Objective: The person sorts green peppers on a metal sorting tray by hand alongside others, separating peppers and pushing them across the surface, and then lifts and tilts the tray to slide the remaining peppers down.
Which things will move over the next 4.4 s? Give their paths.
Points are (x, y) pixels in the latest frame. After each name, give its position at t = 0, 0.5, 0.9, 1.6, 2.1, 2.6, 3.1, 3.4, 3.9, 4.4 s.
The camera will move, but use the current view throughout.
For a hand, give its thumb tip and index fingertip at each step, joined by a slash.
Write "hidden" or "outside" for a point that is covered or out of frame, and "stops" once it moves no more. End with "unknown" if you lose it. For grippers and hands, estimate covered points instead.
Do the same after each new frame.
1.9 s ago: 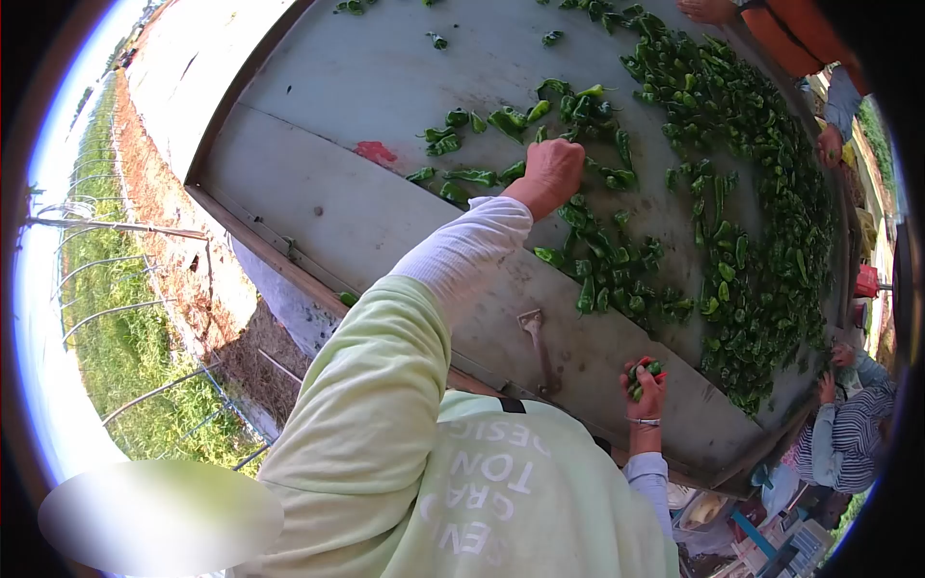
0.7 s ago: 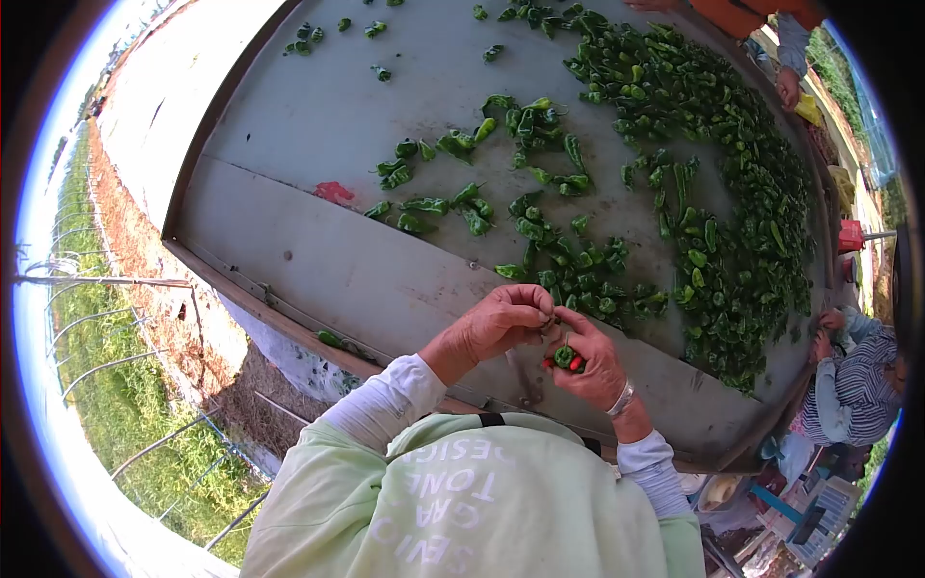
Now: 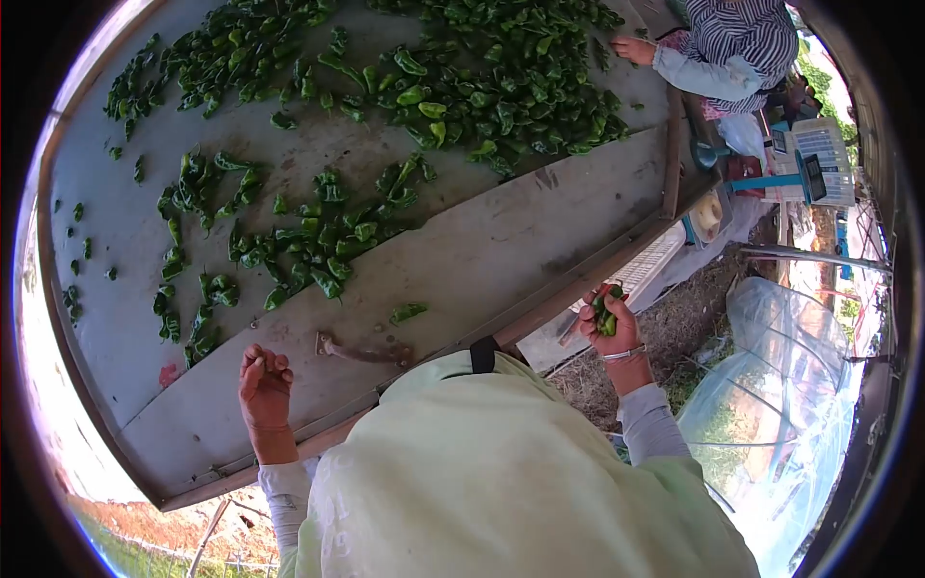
short green pepper: (408, 311) (408, 311) (429, 296) hidden hidden hidden hidden hidden hidden hidden
small dark green pepper: hidden hidden hidden hidden hidden (264, 257) (172, 332) hidden hidden hidden
pile of green peppers: (315, 238) (315, 238) (315, 238) (315, 238) (303, 236) (277, 248) stops
left hand: (260, 364)/(258, 354) (210, 372)/(208, 361) (220, 514)/(213, 512) (228, 328)/(192, 315) (307, 263)/(308, 252) (277, 259)/(272, 248) (167, 328)/(159, 317) (152, 317)/(144, 309) (169, 236)/(158, 224) (176, 225)/(174, 219)
right hand: (610, 297)/(604, 289) (632, 240)/(638, 230) (410, 323)/(386, 306) (434, 198)/(428, 165) stops

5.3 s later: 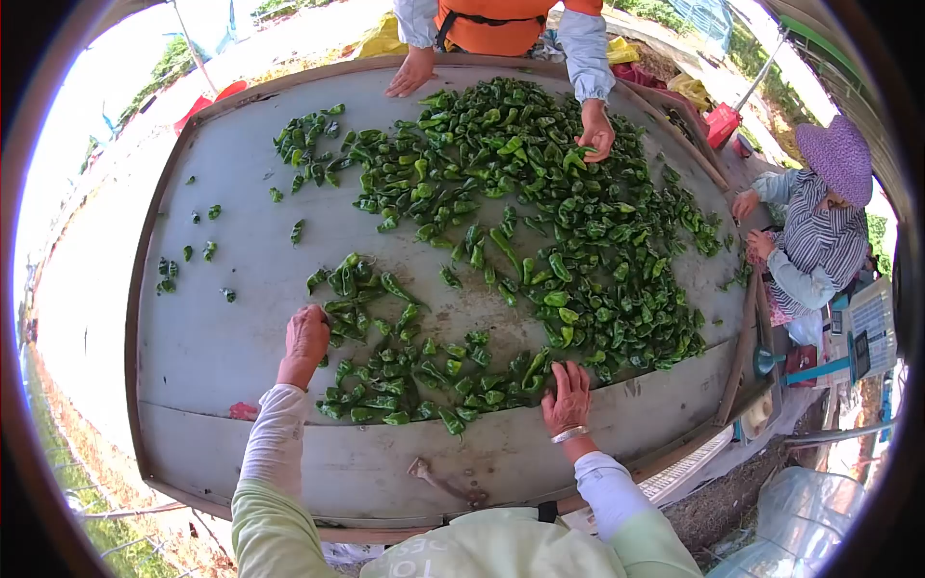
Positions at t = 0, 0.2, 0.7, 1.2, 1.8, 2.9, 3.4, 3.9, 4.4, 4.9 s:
pile of green peppers: (419, 373) (419, 373) (409, 362) (446, 370) stops
dark wilted leaf: hidden hidden hidden (384, 303) (397, 305) hidden hidden hidden (211, 439) hidden
left hand: (320, 322)/(321, 317) (310, 316)/(313, 315) (361, 315)/(366, 275) (391, 365)/(402, 351) (390, 311)/(393, 294) (379, 321)/(384, 315) (405, 328)/(408, 311) (401, 319)/(403, 309) (207, 433)/(204, 429) (212, 506)/(180, 504)

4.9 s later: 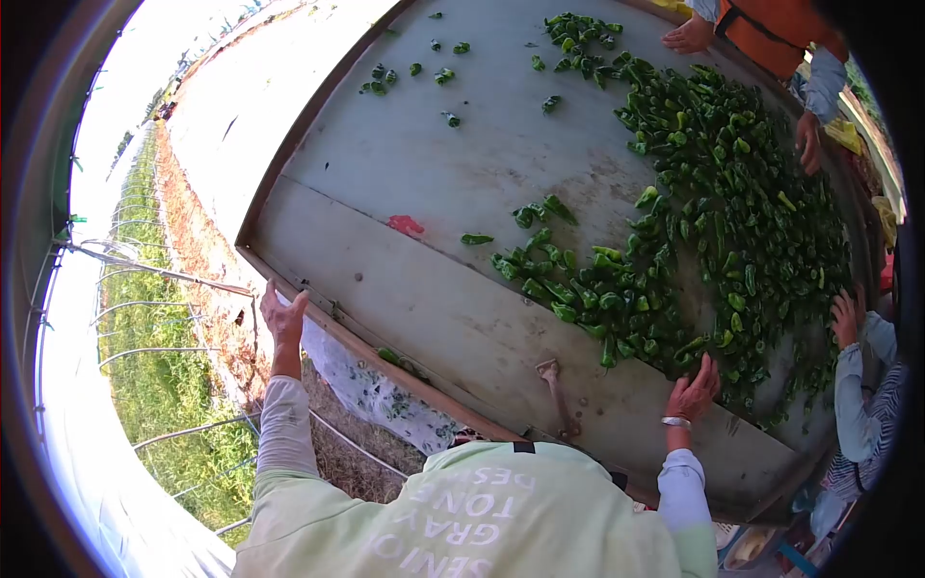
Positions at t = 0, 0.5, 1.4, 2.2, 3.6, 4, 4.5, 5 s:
pile of green peppers: (614, 289) (620, 301) (680, 319) (693, 315) (747, 341) stops
left hand: (306, 296)/(270, 279) (550, 318)/(555, 247) (676, 331)/(701, 301) (522, 194)/(498, 176) stops
right hand: (689, 375)/(707, 352) (688, 378)/(707, 355) (684, 376)/(707, 359) (737, 319)/(754, 311) (700, 359)/(698, 351) (716, 355)/(720, 349) (675, 396)/(679, 389) (608, 576)/(612, 569)

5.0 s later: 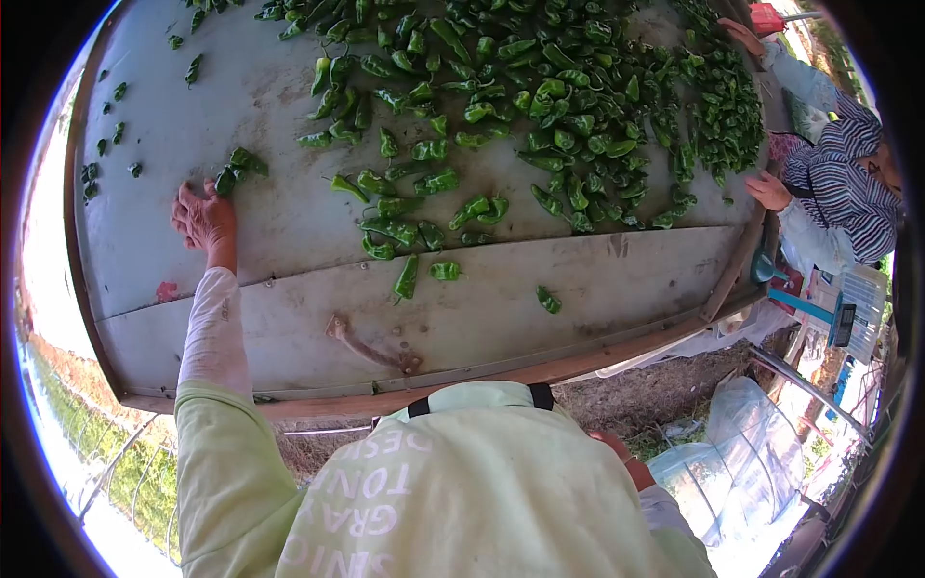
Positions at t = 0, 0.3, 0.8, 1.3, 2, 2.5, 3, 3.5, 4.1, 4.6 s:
pile of green peppers: (578, 159) (578, 159) (565, 108) (558, 59) (472, 25) (399, 0) (387, 4) outside outside outside
right hand: (584, 450)/(583, 440) (545, 354)/(535, 334) (530, 148)/(524, 103) (608, 58)/(620, 25) (452, 54)/(444, 34) (345, 1)/outside (336, 57)/(317, 33) (512, 37)/(512, 11) outside outside

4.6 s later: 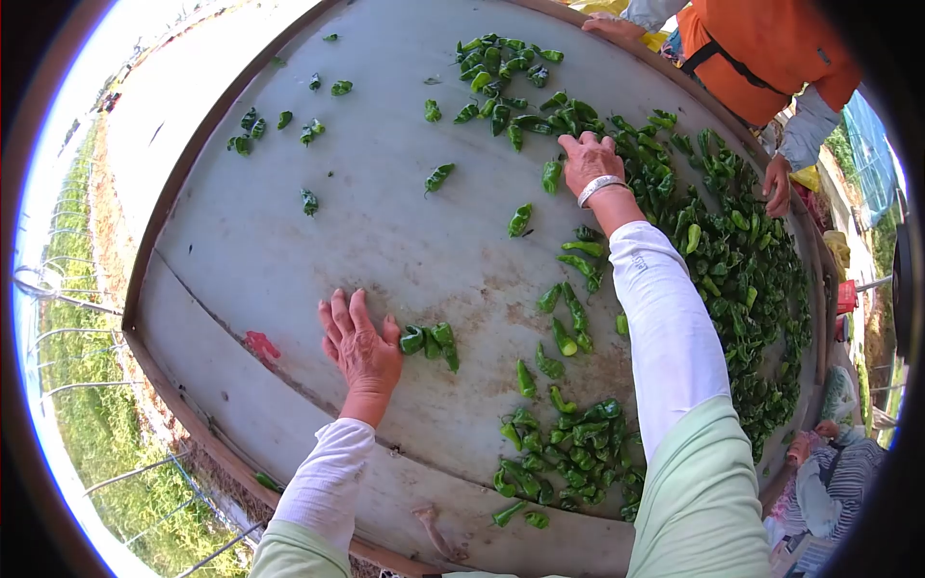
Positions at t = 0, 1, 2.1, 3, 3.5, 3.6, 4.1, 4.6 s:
right hand: (575, 160)/(567, 145) (569, 164)/(563, 154) (603, 189)/(600, 164) (582, 192)/(573, 181) (572, 197)/(568, 191) (564, 210)/(558, 204) (537, 229)/(532, 222) (190, 483)/(172, 472)

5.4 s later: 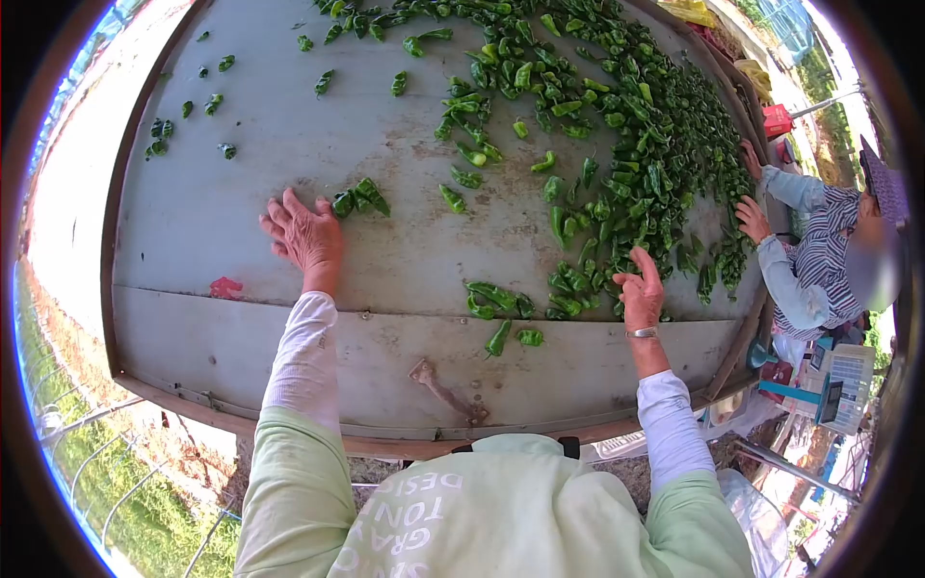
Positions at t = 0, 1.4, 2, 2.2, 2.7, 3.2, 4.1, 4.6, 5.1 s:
pile of green peppers: (622, 210) (615, 243) (615, 243) (615, 243) (614, 248) (613, 242) (596, 214) (608, 208) (607, 202)
round wrinkled green pepper: (529, 337) (529, 337) (529, 337) (529, 337) (558, 334) hidden hidden hidden hidden
small cluster of green peppers: (360, 199) (494, 203) (508, 238) hidden hidden hidden hidden hidden hidden
left hand: (320, 203)/(287, 192) (496, 210)/(494, 191) (499, 306)/(484, 250) (487, 361)/(478, 297) (550, 349)/(575, 294) (589, 228)/(587, 198) (447, 195)/(421, 173) stops
right hand: (626, 286)/(635, 249) (616, 355)/(621, 344) (617, 356)/(622, 344) (615, 356)/(620, 345) (618, 356)/(624, 345) (619, 357)/(624, 348) (665, 271)/(670, 250) (586, 297)/(586, 255) (666, 256)/(662, 237)

